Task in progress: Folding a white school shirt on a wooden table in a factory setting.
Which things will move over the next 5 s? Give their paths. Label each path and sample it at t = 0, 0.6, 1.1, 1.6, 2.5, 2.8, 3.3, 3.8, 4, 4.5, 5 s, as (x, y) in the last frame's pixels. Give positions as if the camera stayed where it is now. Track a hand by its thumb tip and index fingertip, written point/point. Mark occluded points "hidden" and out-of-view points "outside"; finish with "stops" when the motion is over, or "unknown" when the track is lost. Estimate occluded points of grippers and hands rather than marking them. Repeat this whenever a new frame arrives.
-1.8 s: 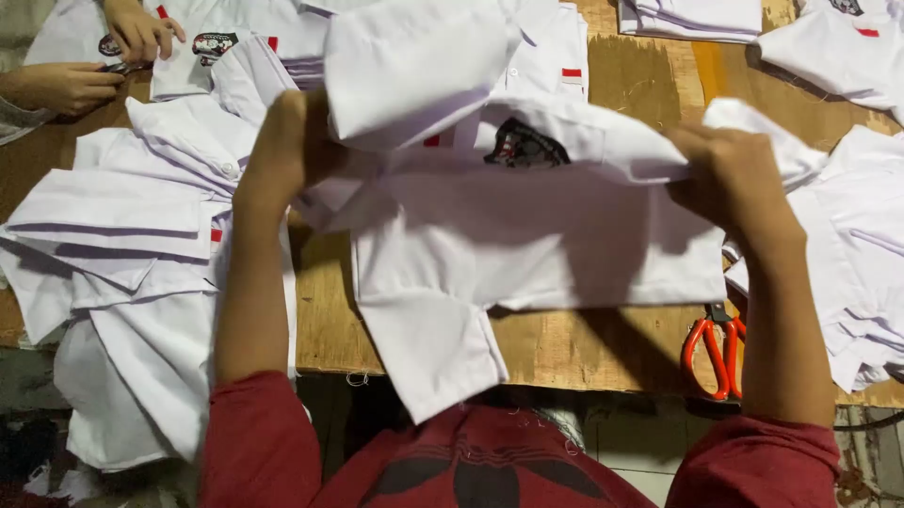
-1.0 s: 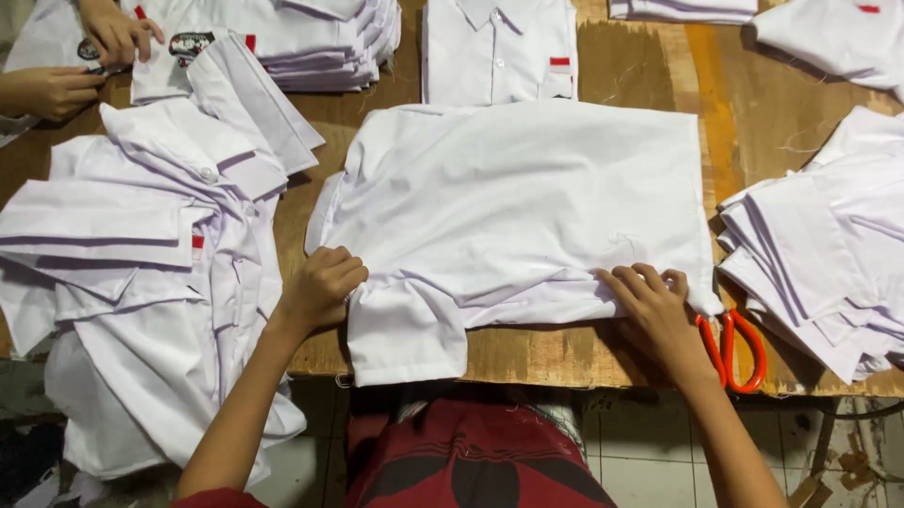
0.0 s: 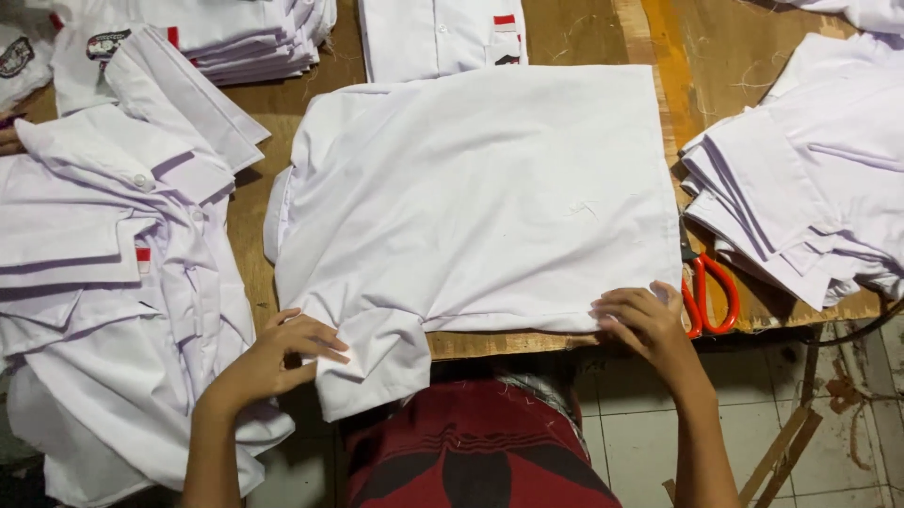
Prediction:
white short-sleeved school shirt: (473, 209) (472, 202) (461, 202) (466, 203) (469, 199) (458, 203) (456, 203) stops
left hand: (322, 372)/(342, 365) (412, 215)/(423, 183) (401, 220)/(403, 180) (547, 336)/(536, 302) (514, 250)/(503, 249) (457, 201)/(473, 179) (488, 236)/(506, 220) (513, 284)/(541, 269) (512, 284)/(539, 270) (515, 271)/(541, 239) (481, 227)/(484, 187)
right hand: (601, 323)/(595, 315) (549, 248)/(551, 211) (663, 257)/(658, 248) (684, 249)/(689, 241) (676, 304)/(684, 312) (675, 317)/(679, 322) (659, 314)/(659, 301) (572, 332)/(570, 324) (630, 304)/(629, 296) (636, 243)/(636, 212) (626, 207)/(655, 181)

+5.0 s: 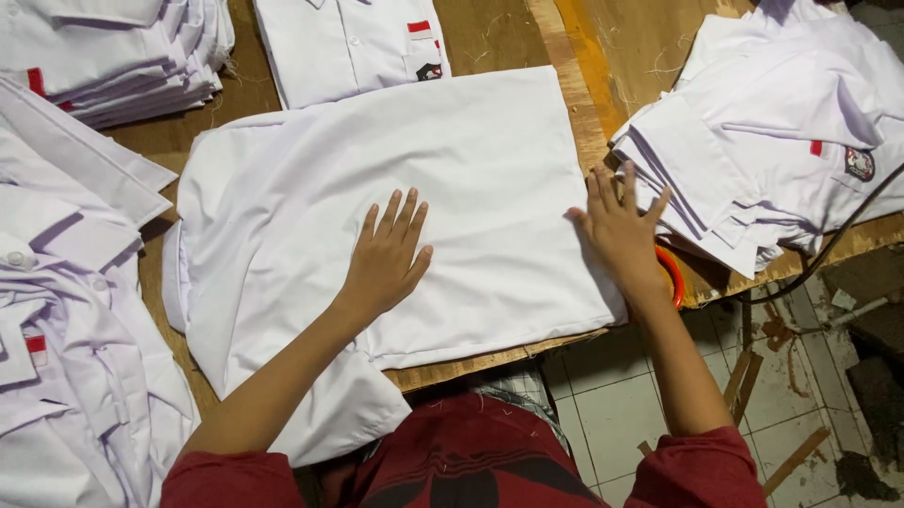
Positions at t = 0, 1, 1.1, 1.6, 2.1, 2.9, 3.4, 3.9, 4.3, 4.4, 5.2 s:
left hand: (430, 248)/(427, 206) (427, 245)/(424, 205) (426, 246)/(424, 205) (390, 221)/(389, 183) (417, 237)/(414, 200) (308, 185)/(318, 162) (341, 206)/(341, 170) (384, 233)/(395, 199) (386, 230)/(395, 196) (386, 229)/(395, 196) (422, 253)/(433, 220)
right hand: (569, 209)/(591, 178) (423, 200)/(408, 168) (451, 175)/(436, 149) (405, 283)/(392, 246) (520, 208)/(518, 174) (401, 261)/(382, 230) (465, 147)/(466, 119) (490, 97)/(494, 72) (538, 152)/(537, 118) (512, 211)/(510, 175) (573, 177)/(578, 144)

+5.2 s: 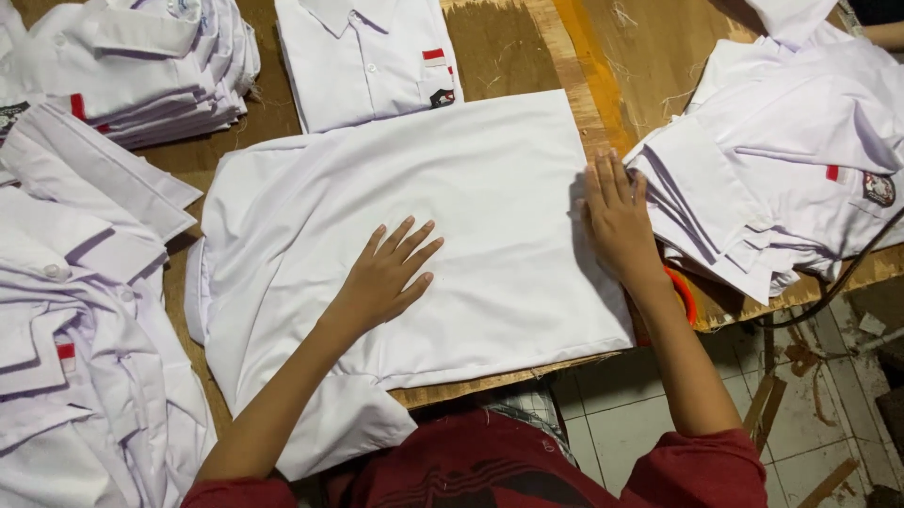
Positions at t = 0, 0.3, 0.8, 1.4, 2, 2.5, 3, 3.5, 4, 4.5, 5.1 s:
white short-sleeved school shirt: (407, 247) (406, 251) (403, 261) (409, 251) (419, 249) (424, 249) (447, 252) (435, 259) (430, 263) (433, 253) (446, 242)
left hand: (431, 274)/(443, 242) (380, 301)/(396, 288) (252, 346)/(197, 338) (198, 347)/(189, 341) (215, 291)/(190, 301) (214, 298)/(184, 304) (254, 156)/(244, 178) (274, 190)/(249, 167) (234, 160)/(240, 125) (239, 81)/(239, 72) (252, 88)/(263, 88)
right hand: (582, 201)/(587, 169) (580, 252)/(577, 233) (592, 292)/(631, 292) (617, 279)/(651, 291) (653, 265)/(666, 268) (641, 283)/(660, 273) (448, 204)/(433, 178) (417, 167)/(404, 152) (325, 113)/(333, 81) (314, 109)/(316, 85) (308, 127)/(307, 120)

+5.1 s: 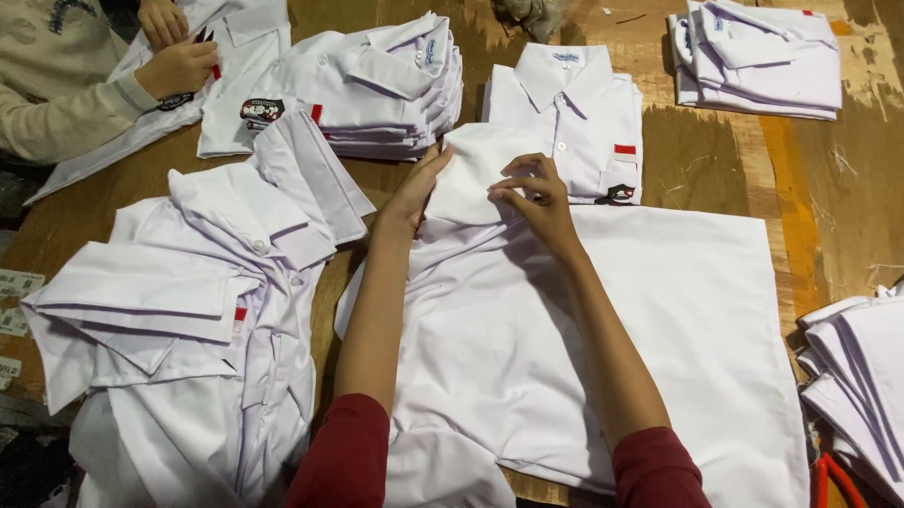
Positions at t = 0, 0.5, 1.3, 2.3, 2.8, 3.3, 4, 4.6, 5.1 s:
white short-sleeved school shirt: (579, 339) (576, 337) (569, 335) (567, 331) (564, 336) (543, 341) stops
left hand: (454, 143)/(459, 142) (457, 142)/(462, 145) (483, 153)/(480, 127) (480, 158)/(463, 95) (438, 133)/(431, 119) (398, 222)/(393, 232) (375, 242)/(366, 233) (366, 248)/(358, 255) (436, 239)/(443, 209)
right hand: (492, 192)/(494, 186) (467, 212)/(467, 205) (570, 182)/(565, 176) (535, 183)/(542, 155) (535, 158)/(556, 123) (467, 262)/(451, 238) (441, 234)/(422, 218) (414, 201)/(407, 185) (554, 262)/(544, 232)

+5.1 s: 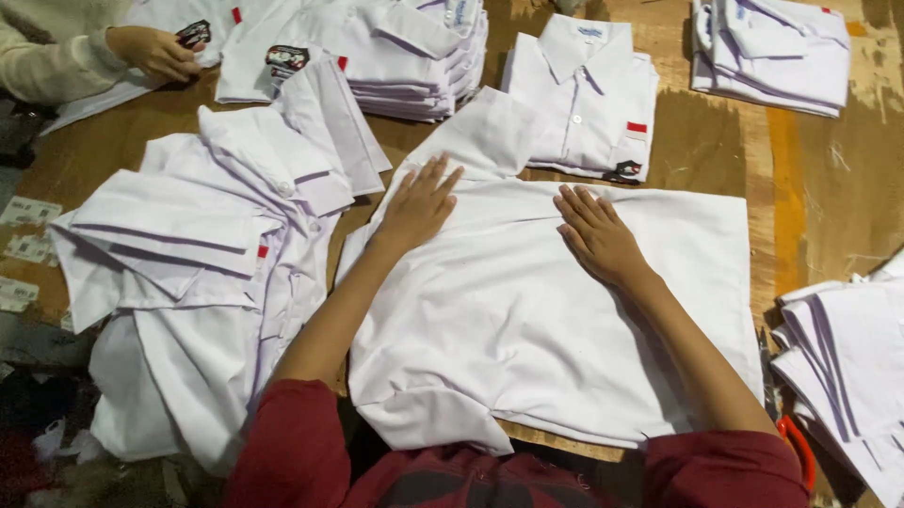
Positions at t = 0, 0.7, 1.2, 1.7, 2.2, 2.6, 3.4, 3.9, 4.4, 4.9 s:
left hand: (453, 198)/(461, 170) (457, 188)/(461, 163) (455, 187)/(459, 161) (459, 186)/(462, 157) (448, 184)/(449, 151) (471, 201)/(485, 177) (555, 301)/(567, 269) (545, 298)/(556, 264) (577, 342)/(600, 327) (560, 327)/(585, 311)
right hand: (563, 229)/(556, 200) (742, 259)/(756, 269) (751, 278)/(765, 280) (736, 188)/(747, 201) (732, 203)/(760, 194) (646, 261)/(646, 233) (660, 334)/(662, 304) (740, 276)/(756, 261) (738, 386)/(754, 403) (749, 398)/(763, 412)

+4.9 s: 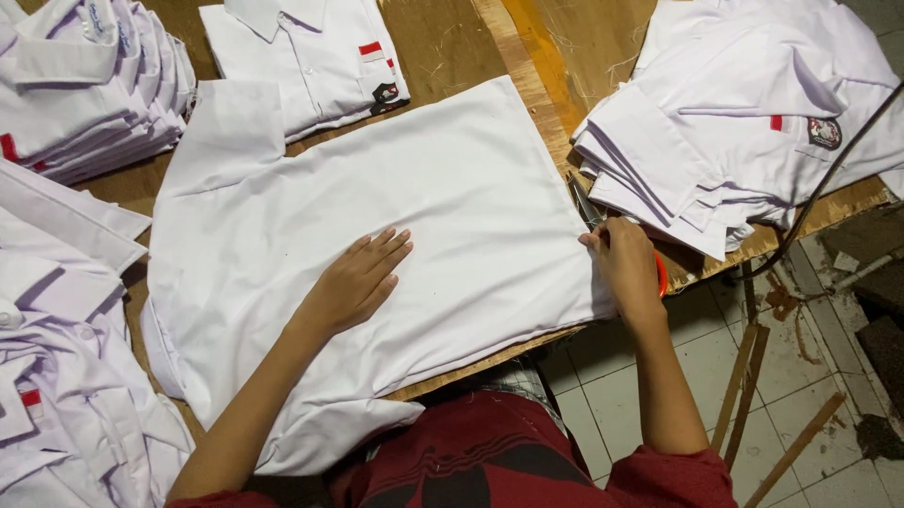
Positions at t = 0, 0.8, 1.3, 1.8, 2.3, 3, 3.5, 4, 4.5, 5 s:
white short-sleeved school shirt: (367, 251) (371, 254) (362, 264) (360, 274) (358, 288) (368, 283) (373, 275) (381, 276) (396, 263) (390, 264)
left hand: (395, 277)/(412, 248) (343, 322)/(354, 288) (285, 347)/(292, 313) (275, 359)/(284, 328) (245, 370)/(260, 348) (335, 352)/(313, 305) (350, 368)/(334, 319) (183, 307)/(171, 280) (167, 277)/(164, 290) (220, 255)/(180, 231)
right hand: (581, 237)/(598, 241) (592, 212)/(592, 201) (599, 248)/(594, 248) (438, 373)/(416, 348) (464, 387)/(457, 376) (397, 289)/(375, 279) (372, 161)/(366, 128) (415, 174)/(407, 155) (450, 106)/(469, 104) (389, 154)/(367, 135)

